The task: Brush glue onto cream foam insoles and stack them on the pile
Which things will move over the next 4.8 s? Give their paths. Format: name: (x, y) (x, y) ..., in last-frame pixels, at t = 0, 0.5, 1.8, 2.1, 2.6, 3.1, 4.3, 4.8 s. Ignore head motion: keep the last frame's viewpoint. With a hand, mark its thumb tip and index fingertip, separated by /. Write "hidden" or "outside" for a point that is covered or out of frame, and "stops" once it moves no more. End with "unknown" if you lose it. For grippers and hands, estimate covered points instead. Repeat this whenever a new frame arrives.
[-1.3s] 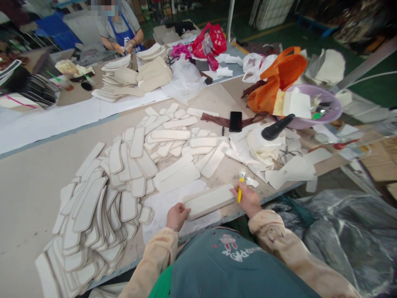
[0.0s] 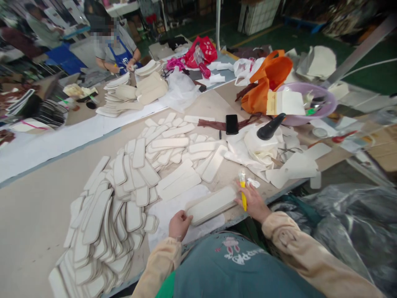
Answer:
yellow-handled glue brush: (244, 195) (232, 200) (200, 214) (194, 210) (188, 208) (171, 200) (212, 185) (260, 206)
cream foam strip: (212, 204) (200, 208) (160, 219) (158, 217) (148, 214) (140, 210) hidden (88, 226)
beige rounded insole backing: (213, 207) (200, 212) (159, 222) (157, 220) (147, 216) (139, 213) hidden (88, 227)
left hand: (190, 217)/(186, 221) (185, 205)/(175, 206) (118, 205)/(123, 205) (136, 214)/(140, 200) (124, 213)/(131, 204) (126, 209)/(129, 203) unknown
right hand: (238, 199)/(237, 193) (221, 212)/(226, 198) (186, 221)/(195, 212) (181, 216)/(191, 208) (173, 213)/(184, 205) (159, 208)/(170, 198) (202, 185)/(208, 183) (249, 202)/(253, 196)

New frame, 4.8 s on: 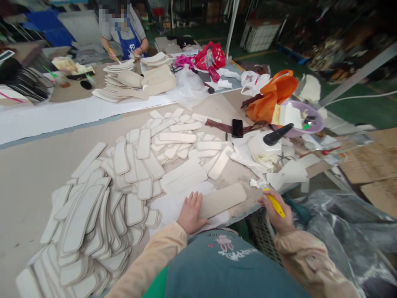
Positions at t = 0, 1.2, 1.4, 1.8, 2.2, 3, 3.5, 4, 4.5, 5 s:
yellow-handled glue brush: (273, 202) (298, 169) (288, 164) (288, 163) (290, 170) (285, 175) (279, 195) (219, 208) (230, 200) (255, 193)
left hand: (210, 224)/(203, 196) (211, 208)/(208, 197) (210, 217)/(202, 198) (205, 217)/(200, 200) (206, 219)/(202, 200) (209, 222)/(203, 200) (207, 222)/(199, 202) (205, 222)/(198, 202) stops
right hand: (263, 198)/(264, 193) (289, 165)/(282, 166) (279, 162)/(276, 163) (279, 162)/(274, 162) (283, 171)/(277, 169) (276, 176)/(275, 172) (272, 191)/(266, 190) (214, 209)/(211, 212) (223, 199)/(221, 201) (248, 189)/(245, 191)

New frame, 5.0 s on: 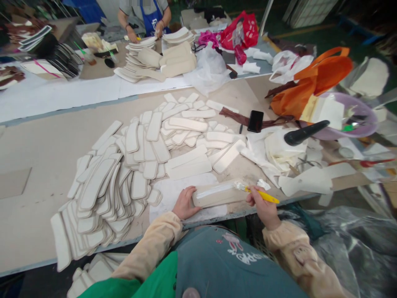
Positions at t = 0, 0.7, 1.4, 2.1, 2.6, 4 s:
yellow-handled glue brush: (259, 194) (227, 199) (268, 194) hidden hidden (259, 198)
cream foam strip: (190, 169) (190, 169) (190, 169) (194, 167) (190, 162) (224, 195)
left hand: (201, 208)/(198, 190) (202, 208)/(199, 190) (201, 208)/(199, 190) (181, 173)/(180, 166) (180, 170)/(181, 169) (197, 198)/(193, 192)
right hand: (252, 188)/(248, 189) (220, 197)/(218, 200) (262, 189)/(259, 190) unknown

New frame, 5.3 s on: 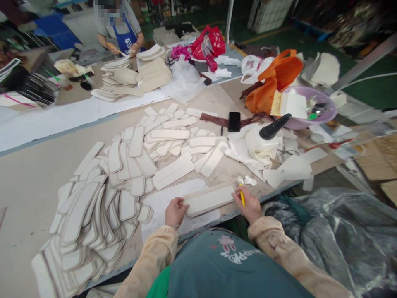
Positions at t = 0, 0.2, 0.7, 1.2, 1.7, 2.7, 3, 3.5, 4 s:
yellow-handled glue brush: (242, 195) (242, 197) (236, 200) (252, 202) (236, 192) (237, 176) (227, 184) (229, 183) (231, 185)
cream foam strip: (210, 199) (210, 200) (209, 201) (212, 200) (209, 194) (206, 186) (193, 171) (183, 171) (185, 173)
beige rounded insole backing: (211, 206) (211, 206) (211, 206) (212, 201) (211, 198) (206, 195) (190, 178) (181, 175) (183, 178)
left hand: (186, 205)/(183, 202) (186, 205)/(183, 202) (187, 205)/(183, 202) (188, 204)/(183, 201) (211, 188)/(204, 177) (201, 169)/(206, 164) (174, 147)/(175, 146) (150, 149)/(152, 144) (153, 152)/(152, 149)
right hand: (235, 194)/(236, 192) (235, 196)/(235, 193) (232, 197)/(231, 196) (245, 200)/(246, 194) (220, 198)/(227, 187) (214, 177)/(226, 169) (209, 189)/(219, 180) (210, 187)/(221, 179) (213, 187)/(222, 180)

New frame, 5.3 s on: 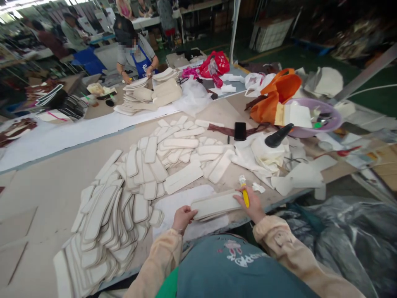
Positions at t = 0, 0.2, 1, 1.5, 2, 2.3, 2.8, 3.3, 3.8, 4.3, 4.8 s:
yellow-handled glue brush: (245, 195) (243, 194) (223, 210) (247, 202) (240, 202) (237, 199) (221, 201) (209, 197) (193, 191) (231, 195) (239, 215)
cream foam strip: (216, 204) (215, 205) (218, 205) (219, 205) (213, 195) (199, 189) (189, 194) (180, 191) (150, 183) (135, 167) (138, 168)
beige rounded insole backing: (216, 206) (215, 207) (217, 207) (219, 207) (213, 197) (199, 191) (190, 196) (180, 192) (150, 184) (135, 169) (138, 169)
left hand: (200, 210)/(191, 214) (200, 210)/(193, 215) (202, 211)/(195, 215) (202, 211)/(197, 214) (206, 185)/(198, 184) (172, 173)/(168, 172) (153, 178)/(153, 179) (148, 180)/(152, 176) (137, 179)/(138, 175) (139, 168)/(130, 163) (205, 227)/(199, 202)
right hand: (236, 195)/(240, 192) (237, 194)/(238, 190) (219, 218)/(218, 208) (240, 208)/(239, 198) (228, 208)/(232, 198) (221, 204)/(228, 197) (205, 207)/(213, 199) (193, 202)/(203, 194) (183, 194)/(191, 189) (222, 193)/(224, 192) (231, 212)/(230, 213)

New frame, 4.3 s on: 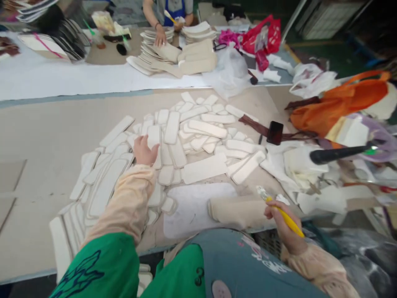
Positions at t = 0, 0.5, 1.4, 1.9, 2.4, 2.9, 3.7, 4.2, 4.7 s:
yellow-handled glue brush: (282, 214) (281, 235) (252, 221) (294, 221) (254, 228) (269, 225) (273, 231) (279, 223) (288, 228)
left hand: (161, 148)/(151, 139) (229, 231)/(226, 203) (227, 224)/(223, 205) (226, 223)/(223, 204) (226, 224)/(222, 204) (226, 222)/(223, 204) (226, 222)/(224, 204) (220, 216)/(216, 197) (199, 173)/(197, 164)
right hand: (271, 208)/(268, 205) (274, 231)/(266, 228) (247, 219)/(242, 223) (285, 215)/(278, 216) (248, 224)/(245, 230) (260, 221)/(256, 226) (268, 228)/(263, 226) (271, 217)/(262, 216) (277, 222)/(272, 218)

